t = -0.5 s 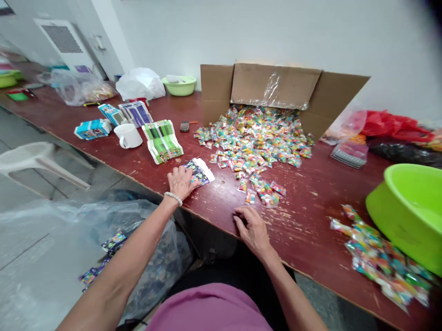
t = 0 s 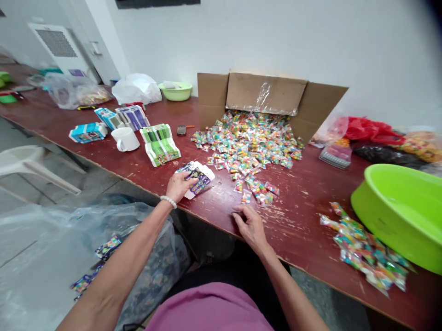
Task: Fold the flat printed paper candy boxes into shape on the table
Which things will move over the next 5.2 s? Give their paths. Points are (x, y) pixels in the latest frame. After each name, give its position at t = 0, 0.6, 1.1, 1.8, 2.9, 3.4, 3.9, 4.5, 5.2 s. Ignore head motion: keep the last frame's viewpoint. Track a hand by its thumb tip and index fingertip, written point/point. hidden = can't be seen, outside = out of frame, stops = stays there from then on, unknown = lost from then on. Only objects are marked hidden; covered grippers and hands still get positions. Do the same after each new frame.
purple printed candy box: (198, 177) (201, 183) (218, 236) (223, 219) (218, 236) (219, 240) (218, 237) (213, 222) (216, 214)
small clear candy packet: (247, 197) (247, 197) (247, 197) (247, 197) (247, 197) (247, 197) (247, 197) (240, 202) (231, 210)
left hand: (198, 179)/(195, 180) (198, 180)/(199, 186) (229, 243)/(233, 243) (226, 225)/(215, 201) (215, 212)/(230, 225) (219, 216)/(232, 223) (219, 213)/(231, 214) (221, 216)/(218, 209) (212, 212)/(203, 209)
right hand: (236, 214)/(233, 210) (232, 206)/(232, 199) (225, 217)/(220, 204) (232, 212)/(234, 202) (229, 220)/(228, 226) (227, 219)/(227, 222) (229, 218)/(224, 218) (240, 204)/(240, 193) (234, 211)/(233, 211)

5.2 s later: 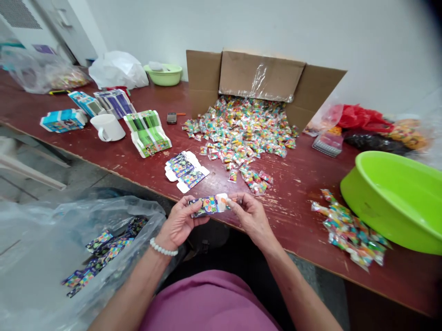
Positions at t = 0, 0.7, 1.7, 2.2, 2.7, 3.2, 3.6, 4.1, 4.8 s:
purple printed candy box: (209, 206) (213, 222) (212, 228) (206, 228) hidden hidden hidden hidden hidden
purple printed candy box: (193, 177) (193, 177) (193, 177) (193, 177) (193, 177) (191, 176) (201, 181) (199, 182) (220, 195)
left hand: (205, 204)/(195, 201) (219, 213)/(224, 212) (211, 198)/(224, 208) (209, 206)/(215, 205) (127, 220)/(124, 214) (188, 187)/(178, 187) (196, 190)/(189, 196) (186, 188)/(186, 193) (215, 213)/(216, 212)
right hand: (227, 202)/(226, 201) (234, 195)/(231, 188) (217, 214)/(219, 213) (204, 237)/(204, 213) (237, 200)/(238, 193) (238, 201)/(237, 199) (233, 197)/(235, 190) (224, 192)/(227, 183) (238, 181)/(227, 181)

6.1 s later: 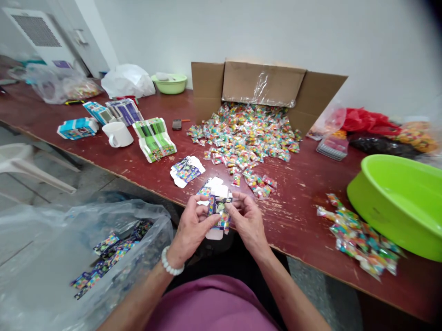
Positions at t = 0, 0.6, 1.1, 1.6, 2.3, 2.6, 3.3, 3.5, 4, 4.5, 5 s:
purple printed candy box: (220, 214) (217, 228) (213, 233) (215, 233) (221, 223) (216, 220) (225, 227) (226, 237) (223, 227) (222, 234) (216, 237)
pink candy packet: (270, 182) (270, 182) (270, 182) (270, 182) (269, 182) (262, 190) (239, 215) (234, 217) hidden hidden hidden
left hand: (222, 216)/(213, 197) (218, 219)/(220, 213) (214, 209)/(226, 215) (215, 209)/(229, 225) (225, 214)/(226, 211) (221, 216)/(215, 203) (227, 232)/(224, 215) (230, 241)/(234, 226) (228, 234)/(233, 222) (225, 213)/(231, 216) (218, 208)/(228, 217)
right hand: (226, 204)/(229, 196) (225, 211)/(227, 206) (224, 214)/(220, 216) (221, 214)/(223, 214) (264, 187)/(261, 183) unknown

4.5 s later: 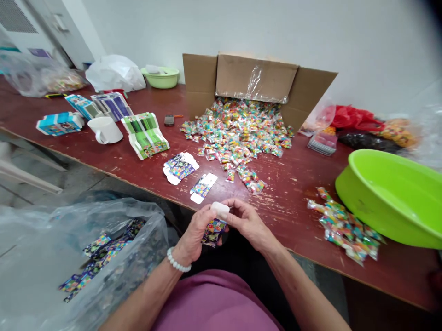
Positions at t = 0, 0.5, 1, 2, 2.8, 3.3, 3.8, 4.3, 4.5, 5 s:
purple printed candy box: (204, 188) (204, 188) (204, 188) (204, 188) (208, 191) (206, 217) (207, 215) (214, 211) (212, 219) (212, 228)
left hand: (218, 209)/(225, 212) (211, 204)/(221, 213) (215, 205)/(226, 208) (97, 233)/(96, 234) (207, 187)/(200, 187) (215, 224)/(223, 221) (222, 220)/(221, 221) (217, 213)/(206, 190) (217, 215)/(210, 199) (215, 216)/(212, 205)
right hand: (220, 214)/(221, 211) (220, 221)/(215, 223) (216, 219)/(218, 220) (233, 206)/(233, 199) (237, 202)/(236, 199) (217, 200)/(214, 198) (212, 209)/(205, 203) (220, 204)/(224, 191) (220, 204)/(219, 202) (220, 209)/(221, 209)

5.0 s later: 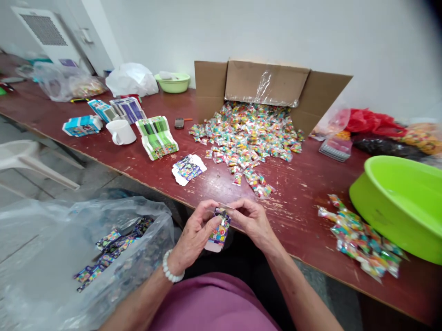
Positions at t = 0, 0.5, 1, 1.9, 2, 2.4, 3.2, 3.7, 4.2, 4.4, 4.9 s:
purple printed candy box: (219, 229) (216, 231) (217, 234) (211, 200) (211, 204) (210, 216) (221, 232) (221, 234) (220, 234) (222, 232) (211, 230)
left hand: (222, 218)/(219, 206) (216, 207)/(228, 218) (218, 211)/(225, 202) (214, 196)/(208, 185) (210, 200)/(204, 191) (215, 218)/(211, 216) (224, 211)/(233, 222) (225, 212)/(233, 217) (222, 206)/(236, 214) (220, 205)/(239, 214) (216, 205)/(222, 203)
right hand: (227, 211)/(228, 211) (225, 214)/(224, 218) (224, 214)/(225, 220) (262, 194)/(264, 189) (262, 194)/(265, 191) (280, 189)/(278, 189) (229, 224)/(230, 227) (228, 218)/(226, 215) (226, 220)/(225, 221) (228, 216)/(226, 219) (209, 247)/(214, 208)

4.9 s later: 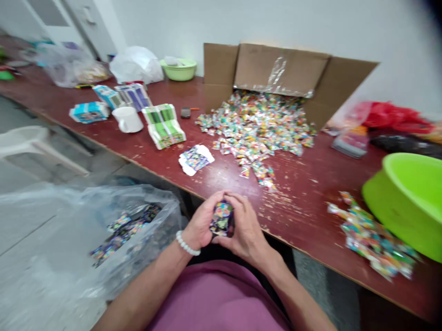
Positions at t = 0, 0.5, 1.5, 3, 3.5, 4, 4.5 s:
purple printed candy box: (222, 219) (144, 204) hidden hidden hidden hidden hidden
purple printed candy box: (196, 159) (196, 159) (202, 154) (225, 218) (238, 208) (234, 219) (230, 225)
left hand: (227, 194)/(233, 193) (141, 189)/(150, 191) (204, 163)/(192, 155) (241, 224)/(240, 227) (238, 211)/(226, 188) (237, 209)/(236, 202) (233, 202)/(239, 208)
right hand: (218, 235)/(225, 197) (230, 202)/(240, 179) (248, 196)/(246, 192) (236, 211)/(231, 197) (247, 196)/(251, 187) (246, 201)/(244, 200) (242, 206)/(240, 207)

